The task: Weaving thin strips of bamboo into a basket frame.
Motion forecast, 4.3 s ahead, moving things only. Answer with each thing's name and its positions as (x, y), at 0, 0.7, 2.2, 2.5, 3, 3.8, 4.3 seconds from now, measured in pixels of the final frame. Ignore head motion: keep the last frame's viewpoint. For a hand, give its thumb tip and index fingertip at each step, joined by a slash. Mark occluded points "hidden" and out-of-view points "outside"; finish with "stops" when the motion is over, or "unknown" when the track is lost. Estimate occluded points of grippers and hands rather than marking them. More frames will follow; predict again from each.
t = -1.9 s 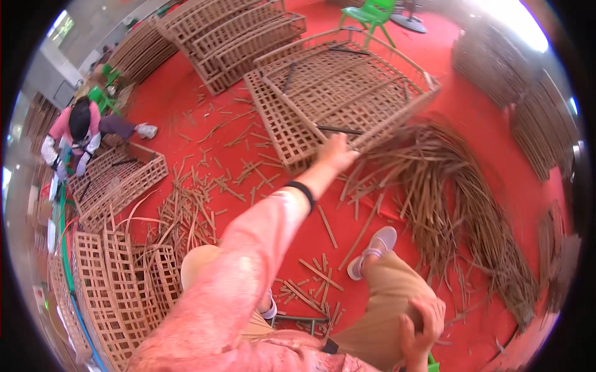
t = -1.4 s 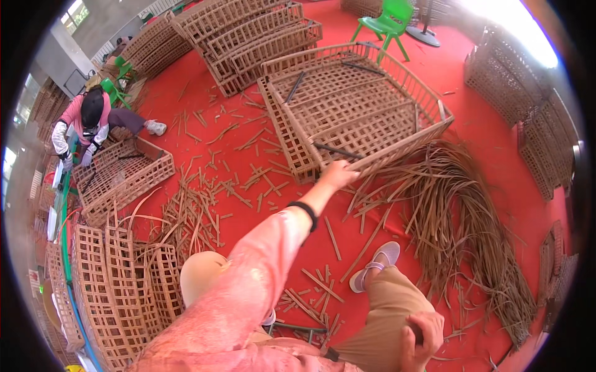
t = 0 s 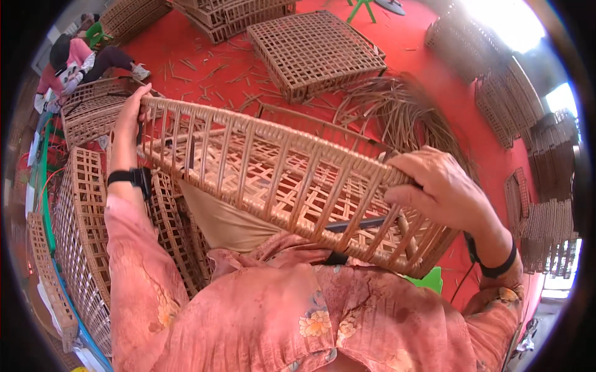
woven rectangular basket frame: (284, 181) (306, 160) (295, 102) (310, 96) (360, 100) (337, 93) (349, 90)
small bunch of thin bamboo strips: hidden hidden hidden hidden hidden (421, 164) (410, 200)
left hand: (147, 82)/(145, 100) (287, 64)/(271, 81) (112, 95)/(133, 98) (112, 73)/(136, 72) (332, 92)/(312, 54) (306, 68)/(284, 27) (319, 72)/(299, 35)
right hand: (390, 191)/(396, 167) (341, 33)/(319, 49) (397, 21)/(381, 13) (385, 57)/(379, 46) (477, 113)/(468, 105) (420, 156)/(423, 162) (388, 212)/(383, 212)

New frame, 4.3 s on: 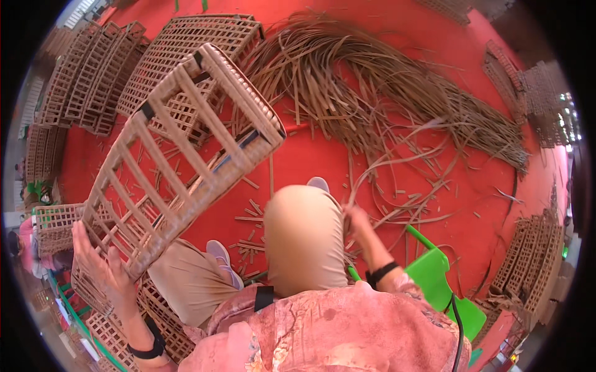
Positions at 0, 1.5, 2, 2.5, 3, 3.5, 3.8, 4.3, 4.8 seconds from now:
woven rectangular basket frame: (172, 167) (153, 201) (153, 201) (153, 201) (153, 201) (153, 201) (153, 201) (154, 194) (149, 208)
small bunch of thin bamboo strips: (368, 172) (261, 260) (225, 295) (214, 290) (220, 295) (216, 292) (221, 288) (330, 148) (341, 171)
left hand: (109, 247)/(78, 223) (209, 302)/(212, 291) (194, 308)/(196, 298) (177, 296)/(191, 291) (190, 301)/(221, 292) (181, 299)/(216, 284) (201, 295)/(209, 284) (95, 281)/(97, 274) (79, 270)/(82, 264)
right hand: (347, 202)/(342, 205) (338, 244)/(345, 230) (254, 292)/(254, 285) (252, 288)/(252, 286) (237, 293)/(237, 288) (233, 292)/(234, 286) (237, 281)/(240, 276) (313, 77)/(304, 86) (331, 136)/(318, 144)

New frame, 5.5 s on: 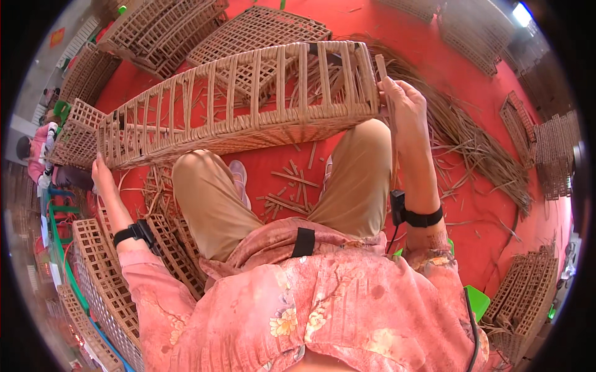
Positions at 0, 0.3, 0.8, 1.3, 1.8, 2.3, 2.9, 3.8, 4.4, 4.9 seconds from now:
woven rectangular basket frame: (237, 100) (238, 96) (245, 102) (235, 106) (232, 106) (232, 105) (230, 113) stops
small bunch of thin bamboo strips: (389, 107) (386, 95) (384, 82) (379, 83) (377, 90) (373, 96) (387, 101) (363, 92) (352, 92) (341, 92)
left hand: (98, 154)/(102, 154) (99, 151)/(102, 152) (229, 69)/(231, 60) (352, 78)/(359, 71) (354, 81)/(356, 65) (359, 89)/(356, 68) (344, 82)/(344, 78) (318, 84)/(321, 69) (294, 92)/(297, 85) (277, 97)/(282, 76)
right hand: (386, 79)/(376, 87) (384, 77)/(375, 84) (389, 85)/(383, 91) (385, 89)/(381, 100) (385, 93)/(380, 102) (382, 96)/(383, 100) (403, 107)/(403, 115) (388, 97)/(386, 101) (405, 102)/(400, 109) (393, 100)/(390, 103)

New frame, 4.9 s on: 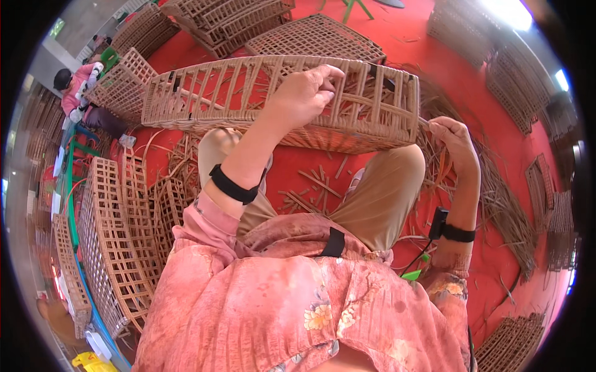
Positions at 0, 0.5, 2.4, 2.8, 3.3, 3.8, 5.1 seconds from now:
small bunch of thin bamboo strips: (386, 106) (375, 103) (337, 98) (331, 96) (335, 97) (326, 97) (309, 97)
left hand: (331, 95)/(339, 78) (322, 84)/(324, 77) (248, 92)/(251, 77) (254, 90)/(258, 76) (251, 97)/(254, 101) (242, 92)/(242, 93) (223, 90)/(227, 77)
right hand: (430, 125)/(426, 128) (437, 131)/(433, 133) (433, 121)/(431, 125) (440, 130)/(440, 133) (435, 130)/(436, 132) (442, 128)/(441, 132) (443, 124)/(441, 127)

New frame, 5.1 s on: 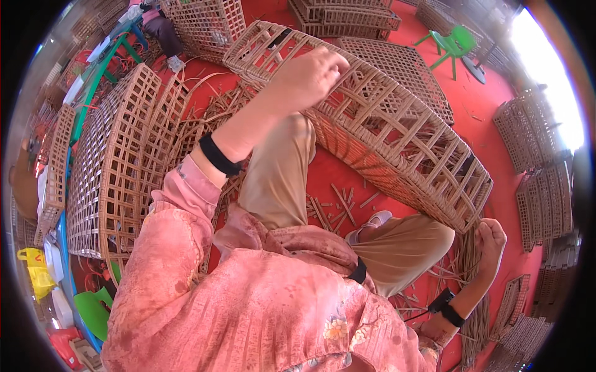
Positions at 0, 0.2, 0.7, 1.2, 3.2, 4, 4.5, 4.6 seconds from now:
small bunch of thin bamboo strips: (405, 139) (405, 136) (399, 130) (387, 119) (375, 112) (368, 108) (363, 106) (362, 105)
left hand: (336, 81)/(346, 72) (330, 82)/(341, 74) (336, 76)/(343, 67) (313, 73)/(319, 68) (272, 51)/(288, 35) (259, 53)/(265, 50) (253, 51)/(261, 44) (249, 44)/(261, 35)
right hand: (482, 222)/(479, 223) (483, 219)/(482, 217) (488, 234)/(486, 233) (486, 229)/(485, 229) (483, 222)/(490, 204) (490, 229)/(487, 232) (485, 221)/(483, 225) (485, 221)/(483, 226)

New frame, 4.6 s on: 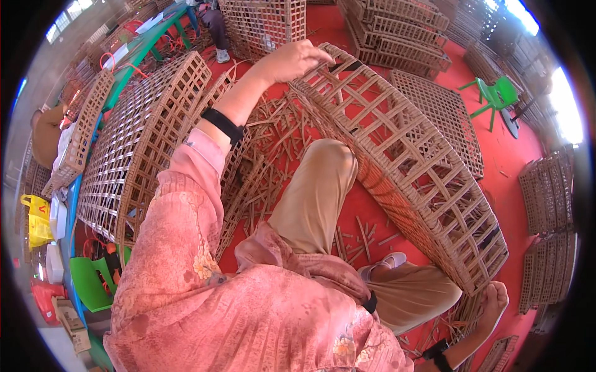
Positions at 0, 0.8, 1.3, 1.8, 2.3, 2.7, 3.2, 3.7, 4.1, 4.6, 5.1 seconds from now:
woven rectangular basket frame: (406, 164) (406, 164) (406, 164) (406, 164) (406, 164) (406, 164) (406, 164) (406, 164) (406, 164) (397, 155) (398, 152)
small bunch of thin bamboo strips: (412, 156) (399, 144) (392, 148) (425, 184) (424, 183) (425, 183) (421, 185) (422, 174) (406, 161) (385, 143) (381, 135)
left hand: (313, 64)/(327, 57) (242, 33)/(243, 29) (267, 57)/(270, 52) (263, 56)/(267, 51) (259, 56)/(263, 51) (262, 55)/(266, 49) (261, 54)/(268, 51) (257, 56)/(267, 52) (263, 60)/(276, 57) (269, 64)/(277, 60) (272, 66)/(281, 59)
right hand: (491, 284)/(488, 287) (493, 293)/(503, 281) (433, 254)/(437, 249) (477, 298)/(485, 295) (478, 298)/(480, 296) (489, 300)/(482, 298) (486, 291)/(481, 280) (507, 265)/(497, 270) (442, 242)/(459, 238) (424, 207)/(442, 208) (416, 185)/(438, 179)

